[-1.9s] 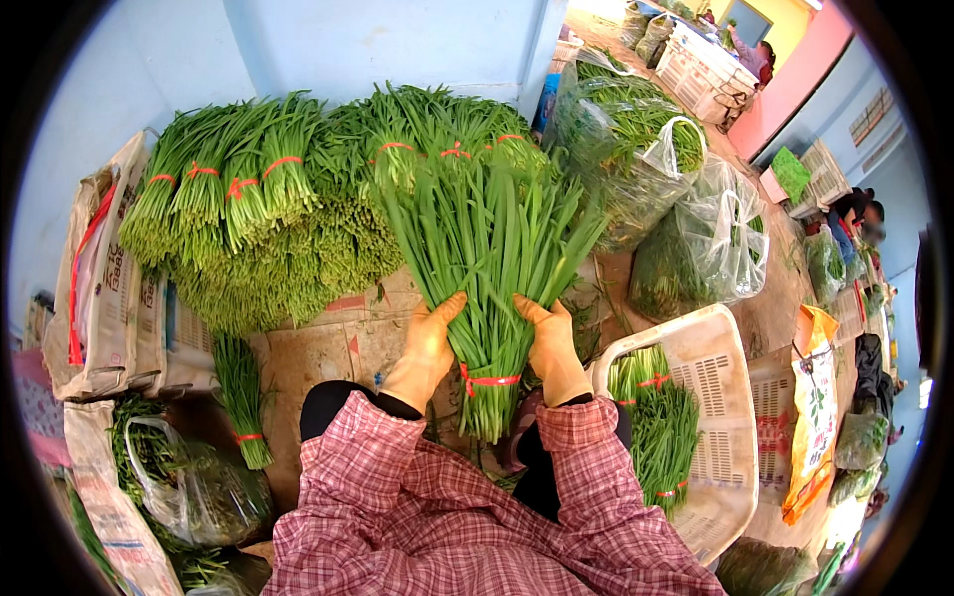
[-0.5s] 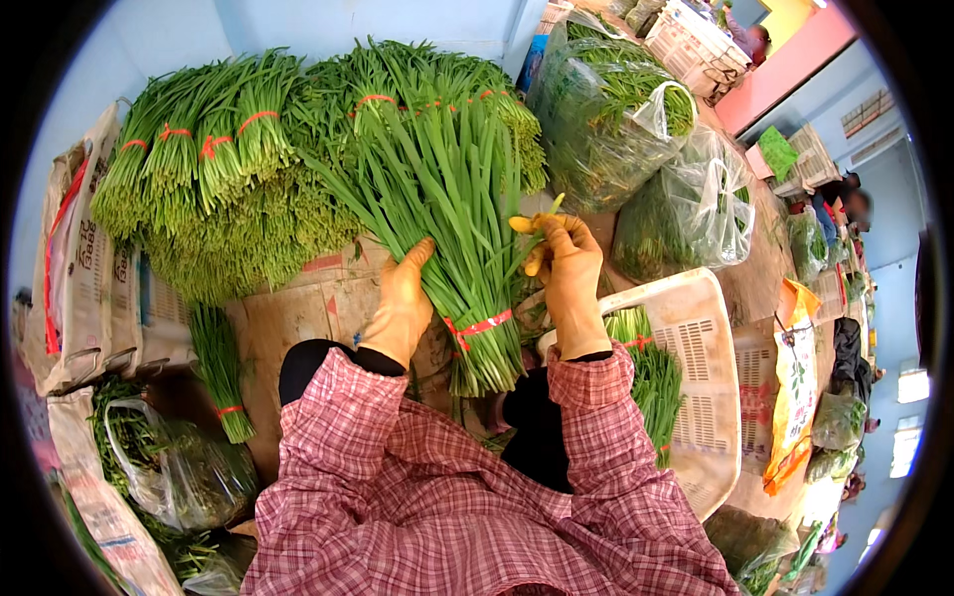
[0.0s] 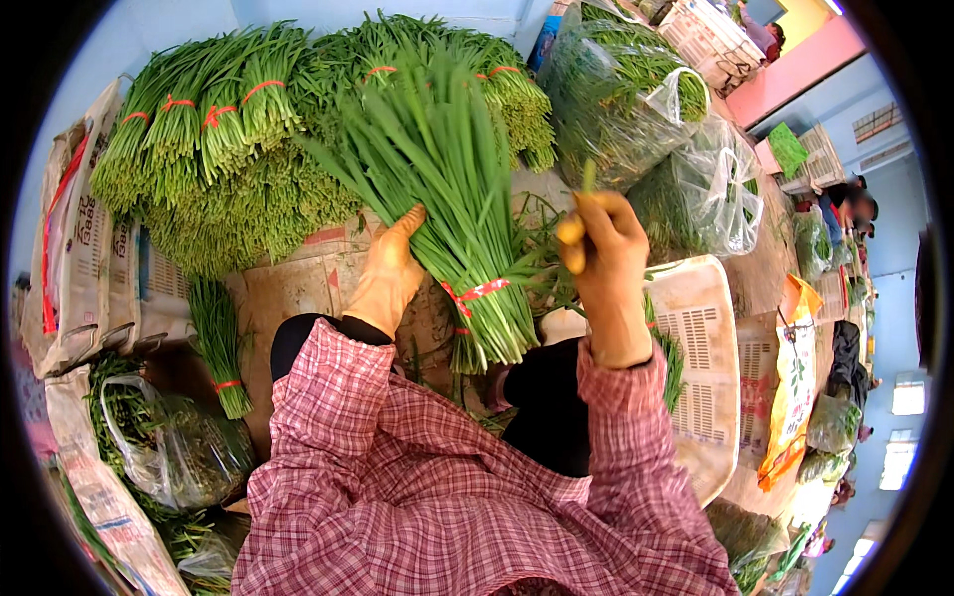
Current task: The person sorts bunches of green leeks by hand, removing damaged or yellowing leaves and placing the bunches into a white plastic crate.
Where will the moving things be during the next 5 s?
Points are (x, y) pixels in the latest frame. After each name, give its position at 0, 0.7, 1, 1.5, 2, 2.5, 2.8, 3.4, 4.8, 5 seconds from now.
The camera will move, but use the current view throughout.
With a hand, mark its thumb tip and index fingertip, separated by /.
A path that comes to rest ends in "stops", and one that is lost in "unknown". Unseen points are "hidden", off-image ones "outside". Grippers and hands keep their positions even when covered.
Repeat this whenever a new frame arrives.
leek bunch with red band: (444, 216) (473, 219) (482, 225) (483, 226) (478, 229) (493, 234) (485, 231) (486, 227) stops
left hand: (416, 207)/(423, 201) (447, 231)/(443, 211) (459, 240)/(453, 220) (460, 243)/(457, 225) (454, 243)/(451, 226) (471, 247)/(469, 226) (458, 240)/(455, 222) (464, 235)/(460, 217) stops
right hand: (585, 197)/(580, 201) (616, 192)/(605, 177) (587, 185)/(584, 164) (601, 174)/(603, 170) (674, 163)/(681, 164) (566, 196)/(568, 191) (644, 174)/(633, 172) (564, 166)/(570, 164) (564, 149)/(575, 141) (561, 150)/(562, 152)

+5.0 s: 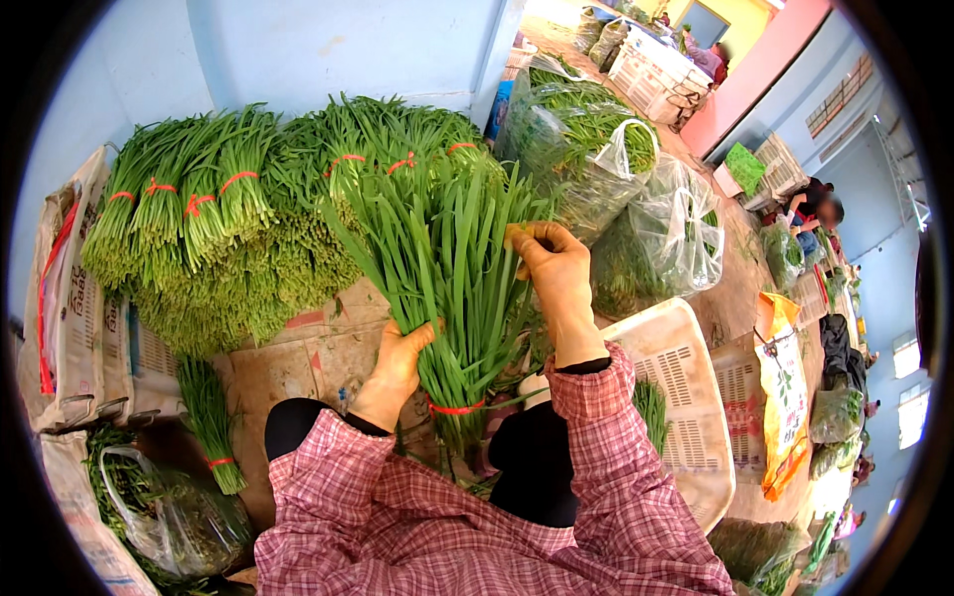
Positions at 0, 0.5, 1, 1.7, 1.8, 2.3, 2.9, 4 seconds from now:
leek bunch with red band: (452, 304) (451, 298) (451, 308) (445, 306) (438, 309) (442, 307) (420, 273) (444, 313)
left hand: (438, 323)/(434, 304) (437, 313)/(431, 298) (442, 312)/(434, 299) (432, 305)/(422, 296) (434, 307)/(426, 296) (421, 300)/(402, 293) (358, 286)/(383, 269) (454, 297)/(418, 233)
right hand: (514, 233)/(516, 234) (469, 342)/(455, 338) (525, 246)/(533, 228) (503, 246)/(502, 227) (479, 269)/(476, 244) (524, 224)/(526, 218) (470, 310)/(482, 271) (423, 331)/(448, 278)

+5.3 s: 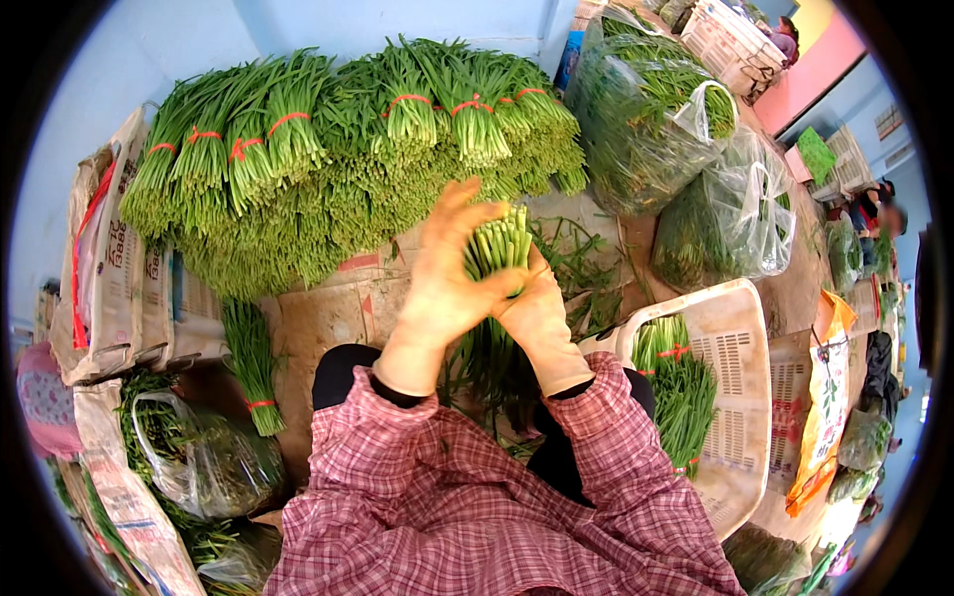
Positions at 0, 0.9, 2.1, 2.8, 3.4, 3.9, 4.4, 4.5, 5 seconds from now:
left hand: (495, 251)/(502, 211) (503, 256)/(502, 215) (504, 247)/(514, 228) (496, 249)/(499, 227) (494, 260)/(494, 224) (487, 252)/(489, 223) (485, 256)/(475, 231) (482, 251)/(471, 234) (408, 210)/(412, 207)
right hand: (476, 286)/(507, 232) (482, 287)/(520, 235) (487, 293)/(524, 236) (477, 303)/(521, 245) (483, 311)/(528, 248) (477, 307)/(524, 242) stops

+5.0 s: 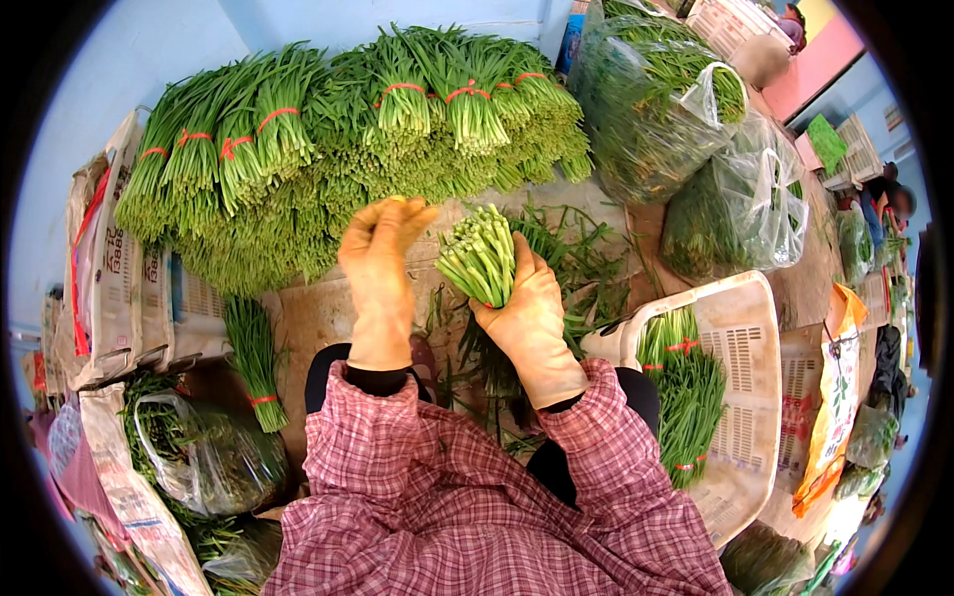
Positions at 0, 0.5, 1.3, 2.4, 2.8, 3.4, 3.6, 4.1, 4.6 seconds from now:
leek bunch with red band: (484, 279) (677, 251) (743, 364) (714, 368) (711, 381) (704, 413) stops
leek bunch with red band: hidden (481, 292) (481, 292) (511, 308) (477, 294) (502, 268) (502, 278) (509, 280) (501, 284)
left hand: (398, 205)/(403, 201) (473, 225)/(447, 176) (641, 320)/(646, 291) (523, 340)/(516, 340) (507, 311)/(518, 310) (476, 337)/(487, 301) (491, 337)/(483, 305) (510, 345)/(493, 309) (487, 335)/(481, 308)
right hand: (482, 299)/(529, 235) (563, 233)/(603, 175) (733, 370)/(752, 350) (700, 362)/(720, 342) (677, 330)/(681, 304) (532, 293)/(543, 279) (571, 276)/(576, 247) (532, 206)/(526, 201) (613, 279)/(627, 242)

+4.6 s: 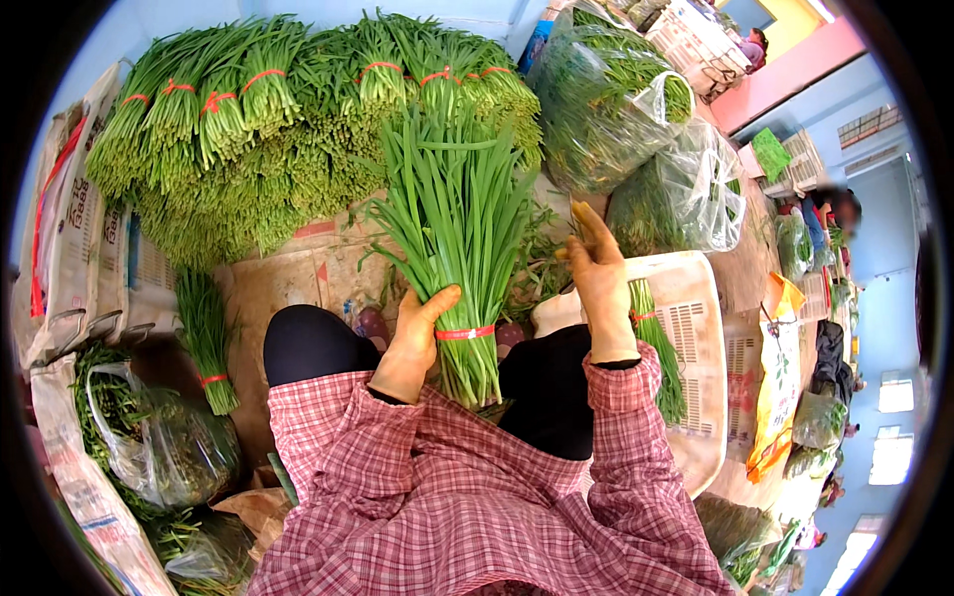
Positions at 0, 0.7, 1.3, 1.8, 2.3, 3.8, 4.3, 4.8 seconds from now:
leek bunch with red band: (459, 253) (470, 253) (472, 252) (450, 249) (431, 227) (389, 268) (396, 273) (415, 276)
left hand: (454, 289)/(444, 269) (454, 294)/(450, 271) (460, 297)/(462, 272) (469, 297)/(456, 273) (464, 284)/(436, 266) (430, 298)/(417, 274) (434, 303)/(421, 278) (441, 307)/(427, 284)
right hand: (569, 240)/(582, 209) (574, 213)/(573, 183) (603, 201)/(590, 190) (460, 246)/(454, 226) (493, 258)/(505, 243) (439, 294)/(445, 279) (446, 298)/(448, 281) (487, 254)/(497, 231)

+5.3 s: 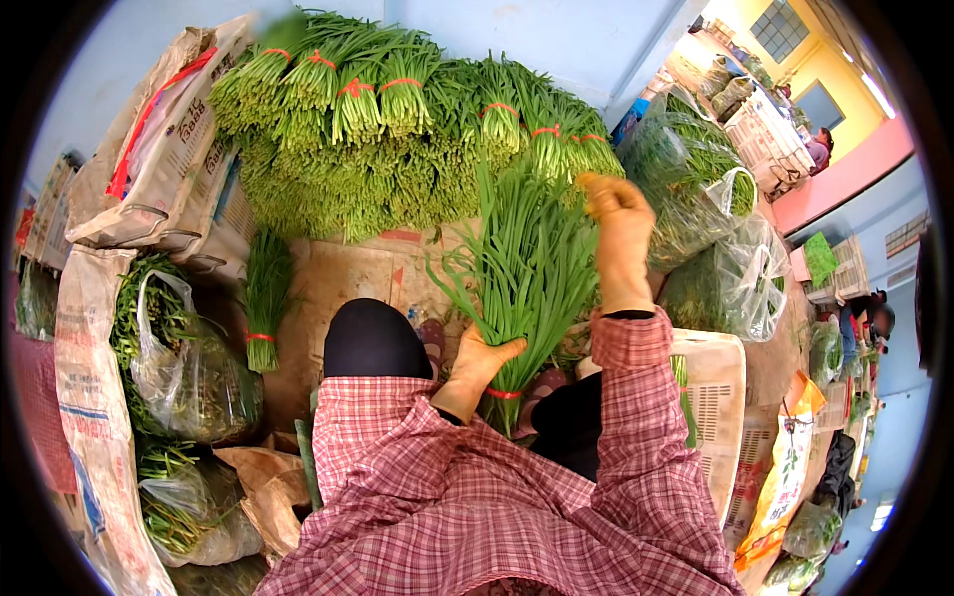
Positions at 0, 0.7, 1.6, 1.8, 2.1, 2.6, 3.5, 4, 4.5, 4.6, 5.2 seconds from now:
leek bunch with red band: (519, 301) (522, 305) (531, 272) (523, 303) (520, 282) (508, 296) (517, 269) (514, 295) (535, 295) (522, 301) (497, 292)
left hand: (523, 340)/(515, 317) (528, 342)/(520, 319) (504, 297)/(491, 290) (506, 322)/(515, 312) (502, 309)/(495, 292) (517, 320)/(506, 299) (492, 315)/(481, 293) (500, 307)/(498, 303) (519, 303)/(509, 271) (491, 287)/(472, 256) (476, 293)/(475, 285)
right hand: (590, 182)/(588, 175) (539, 273)/(550, 266) (553, 309)/(541, 308) (546, 356)/(542, 330) (531, 304)/(539, 286) (559, 305)/(570, 294) (521, 238)/(515, 240) (526, 308)/(546, 291) (510, 330)/(530, 302) (524, 322)/(529, 306) (527, 309)/(538, 286)

